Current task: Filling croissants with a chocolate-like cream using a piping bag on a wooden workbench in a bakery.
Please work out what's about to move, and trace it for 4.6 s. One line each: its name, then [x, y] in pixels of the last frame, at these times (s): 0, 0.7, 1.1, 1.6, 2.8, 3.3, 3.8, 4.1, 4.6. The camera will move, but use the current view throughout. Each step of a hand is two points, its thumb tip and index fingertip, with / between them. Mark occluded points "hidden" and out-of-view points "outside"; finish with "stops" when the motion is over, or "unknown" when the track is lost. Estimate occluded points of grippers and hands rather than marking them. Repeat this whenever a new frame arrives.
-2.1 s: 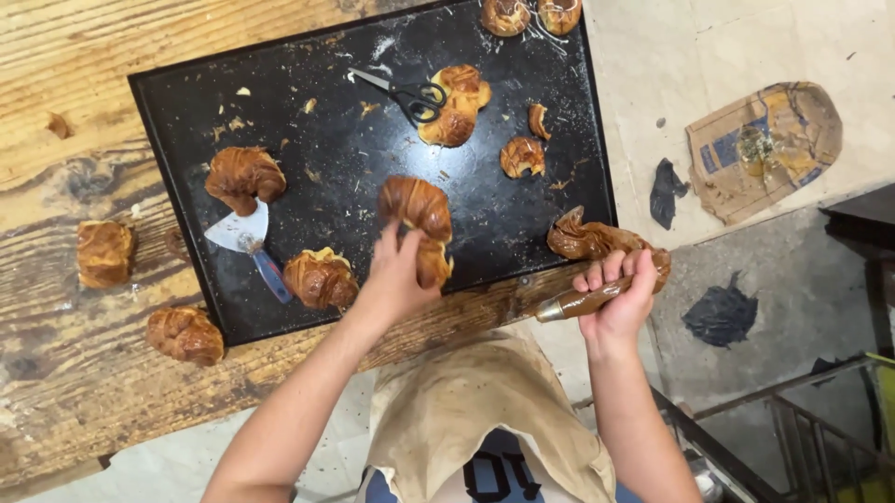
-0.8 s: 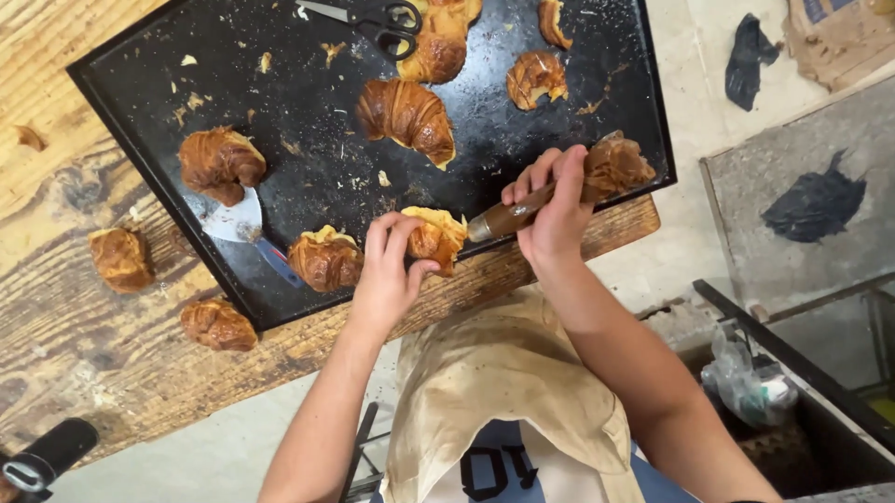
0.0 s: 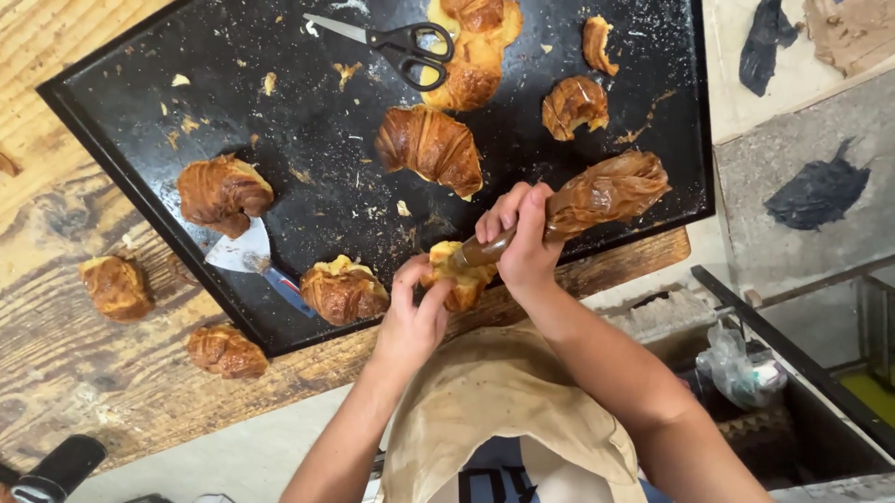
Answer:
piping bag of brown cream: [559, 214] [559, 199] [567, 203] [577, 205] [624, 241] [681, 301] [714, 353] [694, 357] [680, 346]
golden-brown split croissant: [459, 275] [457, 259] [459, 254] [458, 249] [474, 290] [486, 309] [487, 328] [488, 342] [481, 383]
left hand: [434, 291]/[448, 277] [440, 290]/[441, 272] [438, 289]/[438, 270] [439, 288]/[435, 266] [475, 297]/[474, 268] [470, 288]/[456, 213] [467, 286]/[463, 217] [466, 294]/[472, 219] [461, 319]/[462, 241]
right hand: [538, 189]/[515, 221] [531, 174]/[500, 212] [544, 174]/[512, 215] [558, 177]/[526, 219] [687, 215]/[640, 238] [776, 255]/[733, 285] [824, 300]/[767, 332] [795, 298]/[742, 326] [780, 290]/[727, 320]

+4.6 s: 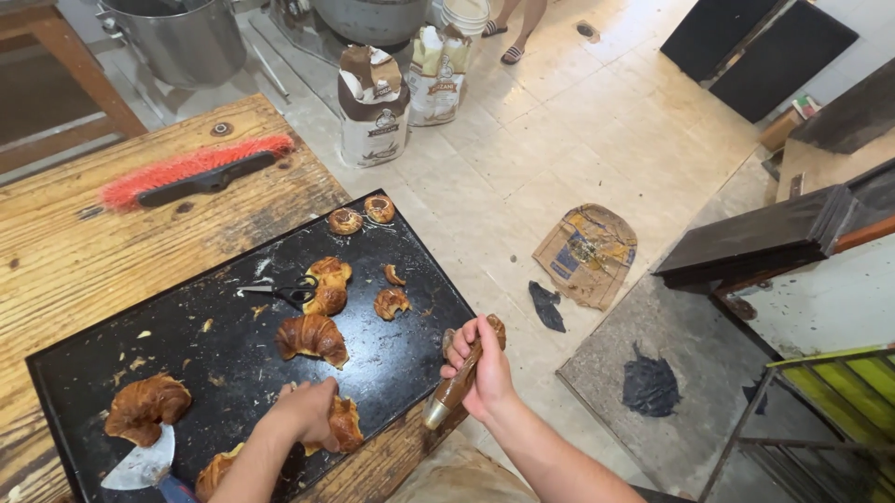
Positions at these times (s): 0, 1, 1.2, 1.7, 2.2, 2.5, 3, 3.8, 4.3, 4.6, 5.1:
piping bag of brown cream: [461, 372] [465, 359] [470, 361] [470, 354] [473, 354] [475, 356] [461, 355] [422, 352] [402, 337] [390, 329] [373, 330]
golden-brown split croissant: [340, 423] [260, 381] [223, 358] [201, 354] stops
pale golden split croissant: [327, 285] [327, 285] [327, 285] [327, 285] [344, 288] [348, 274] [344, 419] [336, 406] [348, 413] stops
left hand: [340, 453]/[335, 395] [259, 413]/[254, 363] [220, 387]/[210, 344] [273, 337]/[269, 270] [337, 325]/[350, 266] [354, 308]/[351, 248] [368, 443]/[331, 399] [350, 423]/[313, 406] [358, 430]/[336, 413] stops
right hand: [478, 316]/[469, 342] [481, 303]/[472, 327] [488, 307]/[477, 330] [495, 308]/[482, 329] [499, 309]/[485, 330] [501, 309]/[487, 329] [470, 306]/[463, 327] [425, 311]/[418, 331] [403, 299]/[395, 318] [391, 299]/[380, 317] [356, 317]/[348, 341]

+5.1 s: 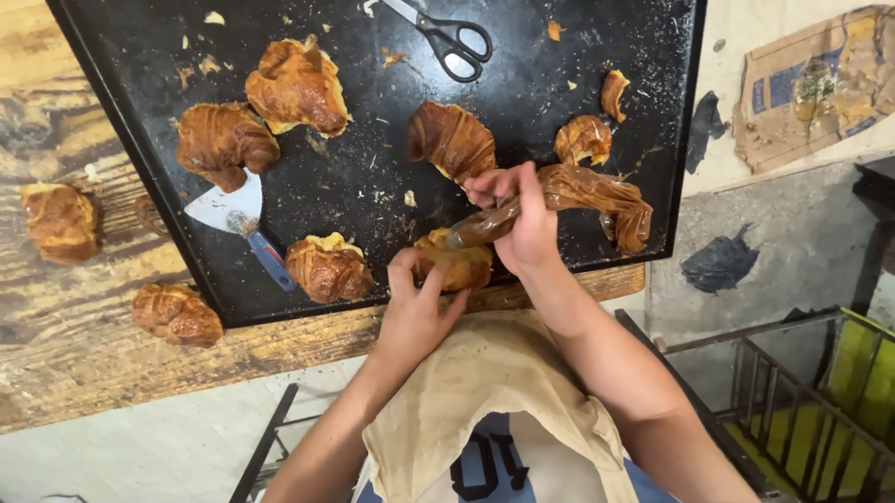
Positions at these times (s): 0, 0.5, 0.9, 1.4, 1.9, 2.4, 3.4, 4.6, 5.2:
piping bag of brown cream: [545, 198] [549, 198] [536, 203] [541, 200] [548, 204] [560, 210] [572, 230] [679, 316] [809, 404]
pale golden split croissant: [456, 261] [453, 267] [446, 262] [451, 259] [450, 259] [451, 259] [452, 257] [466, 290] [466, 290]
left hand: [464, 287]/[448, 262] [466, 290]/[453, 269] [463, 288]/[454, 266] [463, 286]/[454, 261] [461, 284]/[451, 260] [460, 284]/[448, 259] [463, 281]/[442, 248] [438, 306]/[444, 284] [512, 361]/[556, 342]
right hand: [532, 164]/[504, 190] [552, 170]/[517, 201] [525, 185]/[490, 215] [527, 180]/[496, 211] [544, 182]/[517, 218] [552, 192]/[524, 223] [562, 224]/[541, 251] [755, 286]/[697, 306] [781, 391]/[813, 428]

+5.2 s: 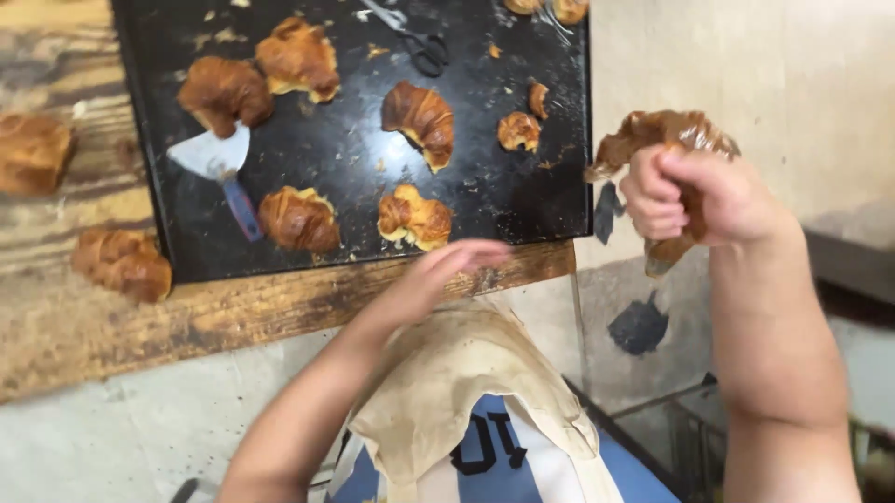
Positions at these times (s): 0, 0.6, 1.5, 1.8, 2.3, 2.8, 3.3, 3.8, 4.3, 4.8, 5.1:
piping bag of brown cream: [671, 175] [551, 119] outside outside outside [646, 41] outside outside outside outside outside
left hand: [467, 246]/[502, 245] [576, 62]/[585, 74] outside outside/[736, 22] outside outside [808, 29]/[796, 52] [820, 7]/[790, 12] outside/[765, 28] [689, 21]/[669, 54] outside/[733, 64]
right hand: [653, 165]/[680, 202] [564, 245]/[588, 262] [516, 142]/[533, 60] [503, 106]/[517, 57] [506, 97]/[511, 89] [557, 129]/[554, 129] [664, 42]/outside [593, 35]/outside [625, 38]/outside [598, 56]/outside [557, 42]/outside

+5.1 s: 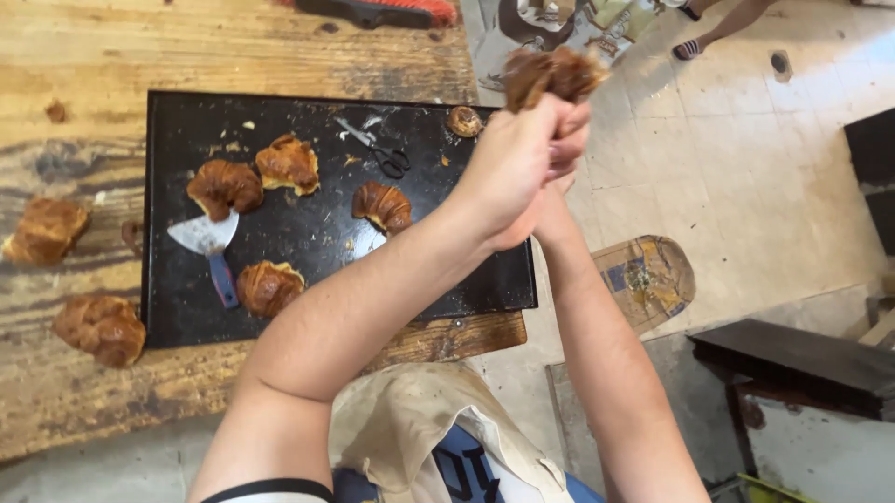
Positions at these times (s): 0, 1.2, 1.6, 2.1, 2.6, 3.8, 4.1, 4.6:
piping bag of brown cream: [543, 91] [517, 205] [521, 202] [524, 241] [547, 267] [532, 289] [523, 288] [519, 288]
left hand: [567, 111]/[554, 147] [623, 47]/[635, 63] [594, 119]/[580, 86] [546, 154]/[535, 149] [238, 243]/[239, 223] [230, 279]/[190, 245] [198, 271]/[166, 248] [236, 234]/[184, 186]
right hand: [483, 150]/[497, 110] [469, 232]/[460, 235] [498, 224]/[479, 226] [555, 208]/[511, 232] [575, 214]/[571, 237] [569, 248]/[559, 264] [564, 249]/[553, 266] [566, 256]/[549, 271]

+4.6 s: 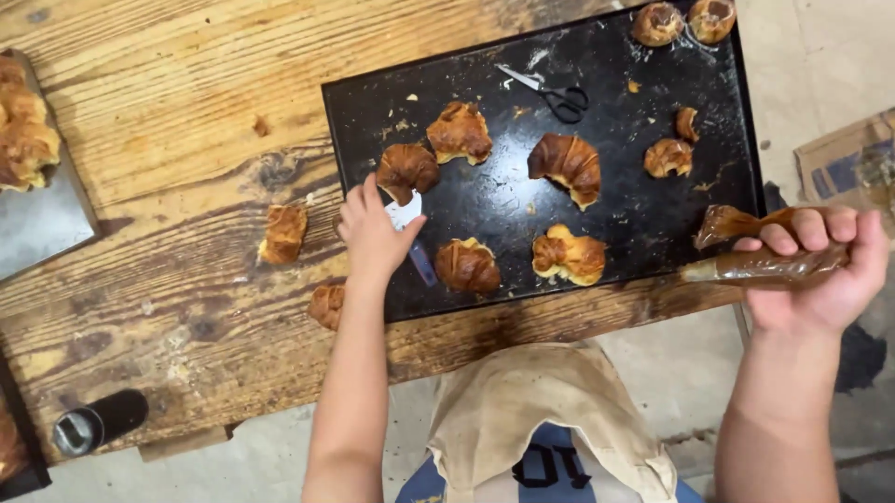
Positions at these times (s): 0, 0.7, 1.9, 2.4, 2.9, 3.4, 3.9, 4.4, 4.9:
piping bag of brown cream: [783, 258] [736, 252] [847, 286] outside outside [840, 308] [834, 285] [802, 226] [784, 209]
oblong brown croissant: [327, 303] [327, 303] [327, 303] [327, 303] [345, 311] [400, 292] [664, 242] [651, 239] [642, 240]
left hand: [424, 214]/[371, 174] [416, 194]/[390, 161] [647, 300]/[648, 272] [529, 311]/[523, 293] [374, 339]/[341, 297] [435, 321]/[378, 289] [662, 286]/[678, 219] [673, 280]/[672, 209] [658, 278]/[661, 215]
right hand: [872, 212]/[844, 238] [813, 217]/[781, 239] outside/[868, 306] outside outside [878, 296]/[865, 318] [880, 255]/[847, 270] [862, 212]/[818, 219] [830, 193]/[789, 203]

